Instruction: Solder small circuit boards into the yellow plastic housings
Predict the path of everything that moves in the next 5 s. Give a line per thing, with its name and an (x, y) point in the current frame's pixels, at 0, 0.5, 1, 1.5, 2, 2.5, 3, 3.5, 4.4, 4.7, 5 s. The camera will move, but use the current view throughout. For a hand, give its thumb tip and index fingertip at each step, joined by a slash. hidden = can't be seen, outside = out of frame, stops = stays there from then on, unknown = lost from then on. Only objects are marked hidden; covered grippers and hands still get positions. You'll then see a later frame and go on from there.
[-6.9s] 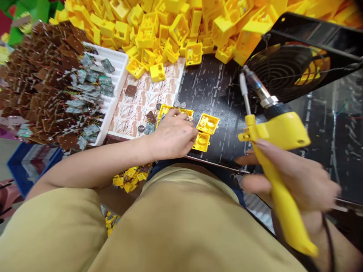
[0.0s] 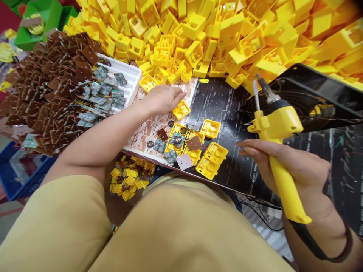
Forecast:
yellow soldering gun: hidden (249, 117) (200, 96) (216, 101) (261, 117) (270, 141) (255, 143) (233, 143) (243, 142) (247, 141) (250, 141)
yellow plastic housing: (181, 110) (195, 115) (194, 116) (201, 122) stops
left hand: (182, 99)/(181, 102) (194, 107)/(181, 112) (143, 110)/(141, 106) (178, 100)/(178, 106) (173, 114)/(182, 106) (188, 116)/(189, 116) (189, 120)/(188, 122) (190, 121)/(188, 122) (191, 120)/(189, 122) (190, 119)/(188, 122) (191, 115)/(193, 116)

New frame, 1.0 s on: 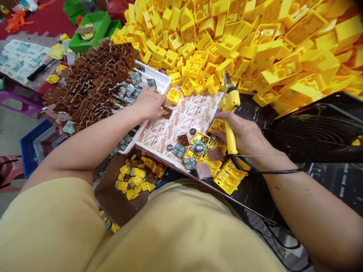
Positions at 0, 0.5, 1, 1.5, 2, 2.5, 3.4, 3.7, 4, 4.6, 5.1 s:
yellow soldering gun: (230, 108) (247, 115) (301, 138) (309, 164) (291, 164) (265, 160) (276, 160) (279, 160) (283, 161) (271, 158) (259, 157)
yellow plastic housing: (218, 127) (225, 133) stops
left hand: (167, 113)/(165, 110) (207, 109)/(203, 115) (197, 121)/(206, 115) (211, 126)/(213, 126) (212, 130)/(210, 132) (213, 130)/(211, 132) (214, 130)/(212, 131) (213, 129)/(211, 132) (215, 125)/(216, 126) (217, 124)/(217, 125) (219, 123)/(217, 126)
right hand: (213, 130)/(214, 119) (225, 136)/(228, 123) (263, 152)/(268, 149) (266, 180)/(276, 176) (281, 175)/(296, 154) (257, 172)/(271, 170) unknown

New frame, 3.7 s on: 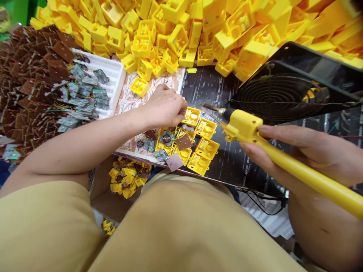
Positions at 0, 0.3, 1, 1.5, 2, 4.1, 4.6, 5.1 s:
yellow soldering gun: (235, 135) (239, 134) (226, 135) (217, 136) (218, 135) hidden hidden (313, 137)
left hand: (179, 115)/(178, 118) (179, 110)/(182, 110) (182, 108)/(184, 108) (183, 107)/(184, 110) (183, 107)/(184, 110) (141, 145)/(145, 131) (164, 62)/(158, 46) (181, 135)/(187, 129)

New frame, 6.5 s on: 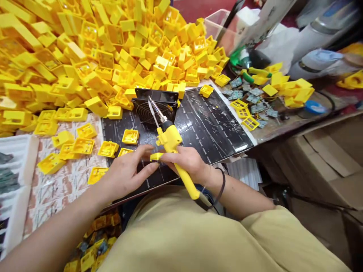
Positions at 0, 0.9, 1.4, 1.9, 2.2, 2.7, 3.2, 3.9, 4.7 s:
yellow soldering gun: (170, 144) (176, 144) (229, 70) (226, 122) (167, 146) (153, 157) (116, 135) (116, 136) (104, 133)
yellow plastic grid frame: (157, 156) (237, 127) stops
yellow plastic housing: (206, 91) (206, 91) (206, 91) (202, 117) (164, 163) (149, 174) (146, 176) stops
yellow plastic housing: (130, 137) (163, 162) (153, 164) (153, 164) (153, 164) (137, 180) (131, 184) stops
yellow plastic housing: (108, 150) (108, 150) (108, 150) (108, 150) (108, 150) (108, 150) (108, 150) (126, 158) (113, 156)
yellow plastic housing: (93, 175) (93, 175) (93, 175) (93, 175) (93, 175) (93, 175) (93, 175) (93, 175) (99, 168)
yellow plastic housing: (125, 153) (128, 156) (129, 155) (132, 170) (134, 172) (126, 178) (118, 184) (119, 184) (97, 205)
left hand: (156, 160)/(152, 149) (131, 180)/(129, 159) (130, 169)/(134, 152) (133, 176)/(137, 160) (131, 181)/(134, 159) (141, 190)/(136, 162) (108, 199)/(107, 185) (115, 195)/(109, 180) (106, 173)/(93, 159)
right hand: (164, 160)/(157, 158) (161, 175)/(160, 160) (206, 90)/(214, 81) (204, 136)/(204, 112) (165, 171)/(158, 163) (153, 181)/(144, 172) (124, 166)/(115, 154) (120, 168)/(118, 151) (107, 160)/(107, 146)

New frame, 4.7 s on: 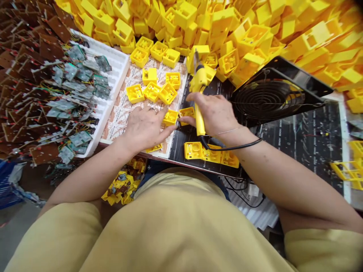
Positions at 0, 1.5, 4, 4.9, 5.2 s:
yellow soldering gun: (198, 87) (237, 110) (253, 129) (234, 126) (233, 125)
yellow plastic housing: (187, 115) (208, 126) (208, 126) hidden hidden
yellow plastic housing: (171, 118) (190, 125) (190, 125) hidden hidden
left hand: (174, 126)/(165, 106) (180, 122)/(169, 96) (193, 113)/(187, 106) (212, 142)/(203, 133) (214, 144)/(201, 140)
right hand: (182, 116)/(188, 101) (222, 140)/(219, 123) (207, 155)/(212, 146) (201, 149)/(206, 150) (198, 149)/(201, 150)

